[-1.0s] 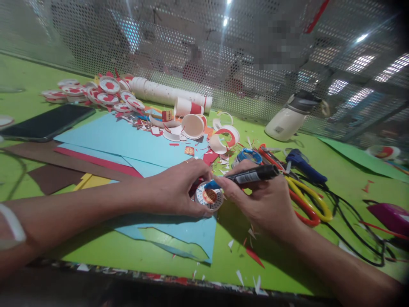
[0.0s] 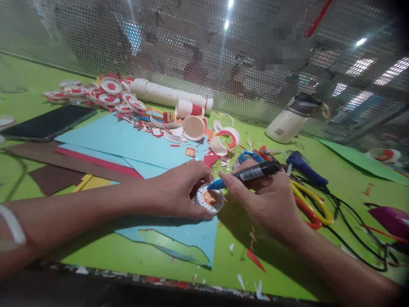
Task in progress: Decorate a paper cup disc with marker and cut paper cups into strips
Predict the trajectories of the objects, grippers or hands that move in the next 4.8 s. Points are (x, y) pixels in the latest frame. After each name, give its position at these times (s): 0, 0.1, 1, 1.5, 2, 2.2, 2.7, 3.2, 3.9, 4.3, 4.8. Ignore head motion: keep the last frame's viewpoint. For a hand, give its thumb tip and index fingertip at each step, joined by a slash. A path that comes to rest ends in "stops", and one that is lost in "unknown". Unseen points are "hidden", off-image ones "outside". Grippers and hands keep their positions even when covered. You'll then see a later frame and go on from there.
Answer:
black marker with blue tip: (245, 175) (245, 175) (253, 168) (281, 155) (269, 157) (252, 164) (240, 173) (239, 173) (238, 175) (248, 173) (245, 175)
left hand: (212, 212)/(213, 189) (212, 212)/(213, 189) (211, 213)/(210, 190) (217, 227)/(214, 183) (211, 215)/(214, 189) (212, 216)/(210, 190) (212, 214)/(211, 196) (212, 215)/(212, 193) (211, 214)/(210, 192) (213, 217)/(209, 190) (214, 219)/(208, 190)
right hand: (222, 175)/(230, 185) (221, 176)/(230, 185) (231, 162)/(242, 175) (260, 145)/(256, 155) (254, 160)/(249, 154) (235, 168)/(235, 174) (220, 178)/(222, 183) (219, 179)/(222, 182) (214, 179)/(224, 182) (224, 173)/(236, 181) (223, 173)/(234, 186)

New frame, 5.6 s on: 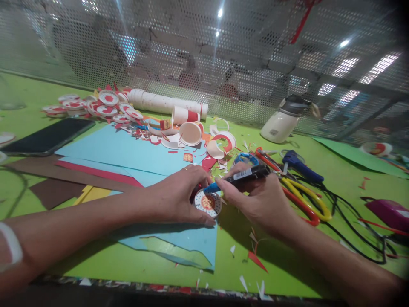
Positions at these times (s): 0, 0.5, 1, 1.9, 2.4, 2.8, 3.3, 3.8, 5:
black marker with blue tip: (237, 179) (244, 178) (244, 178) (240, 181) (240, 181) (249, 178) (243, 179) stops
right hand: (218, 181)/(229, 190) (222, 177)/(235, 191) (222, 177)/(240, 195) (218, 179)/(237, 197) (218, 179)/(241, 199) (223, 175)/(246, 196) (220, 177)/(246, 197) (219, 179)/(245, 197) (220, 177)/(250, 198)

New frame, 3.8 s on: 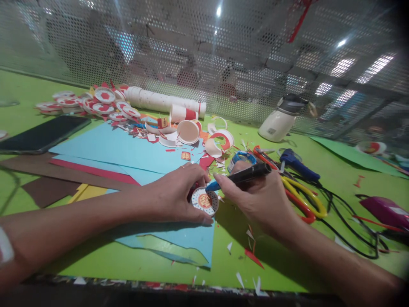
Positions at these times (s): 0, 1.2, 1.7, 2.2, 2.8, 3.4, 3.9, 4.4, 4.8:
black marker with blue tip: (238, 177) (241, 177) (240, 177) (248, 172) (253, 167) (273, 142) (261, 145) (267, 143) (256, 150)
right hand: (217, 176)/(242, 195) (218, 175)/(247, 196) (217, 176)/(247, 195) (224, 168)/(247, 192) (228, 166)/(231, 174) (264, 134)/(270, 147) (248, 145)/(250, 153) (256, 139)/(266, 152) (244, 149)/(253, 160)

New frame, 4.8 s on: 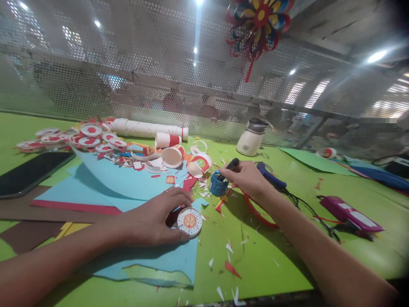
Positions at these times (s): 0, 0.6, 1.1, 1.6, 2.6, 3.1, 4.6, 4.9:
black marker with blue tip: (228, 170) (222, 180) (214, 191) (209, 194) (214, 191) (209, 195) stops
right hand: (219, 170)/(228, 179) (215, 172)/(222, 188) (202, 189)/(210, 202) (197, 195)/(203, 204) (203, 189)/(209, 202) (198, 195)/(204, 206) stops

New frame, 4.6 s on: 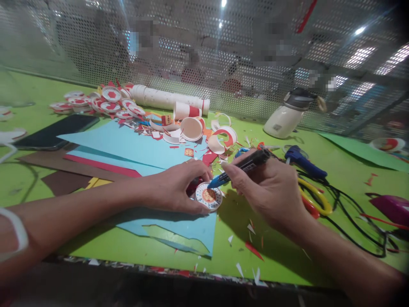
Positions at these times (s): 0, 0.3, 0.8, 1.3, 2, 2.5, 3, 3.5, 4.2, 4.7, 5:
black marker with blue tip: (239, 169) (237, 170) (235, 169) (233, 169) (241, 169) (304, 131) (260, 146) (268, 142) (245, 161) (239, 167) (237, 169)
right hand: (223, 166)/(232, 177) (222, 168)/(230, 179) (220, 169)/(229, 181) (219, 166)/(230, 180) (228, 167)/(231, 175) (296, 117)/(292, 135) (248, 143)/(256, 154) (258, 134)/(268, 147) (234, 156)/(238, 165) (226, 165)/(233, 175) (224, 167)/(229, 174)

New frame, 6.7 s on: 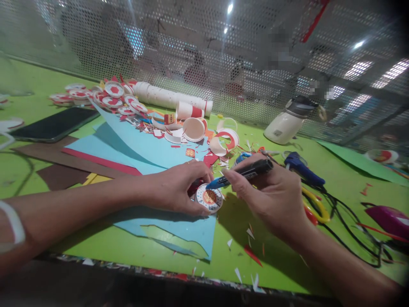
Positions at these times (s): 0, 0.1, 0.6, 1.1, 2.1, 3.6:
black marker with blue tip: (240, 174) (239, 175) (243, 172) (239, 174) (237, 175) (275, 165)
right hand: (225, 173)/(233, 181) (224, 174)/(233, 181) (230, 167)/(236, 176) (224, 171)/(232, 179) (223, 174)/(228, 182) (255, 154)/(263, 167)

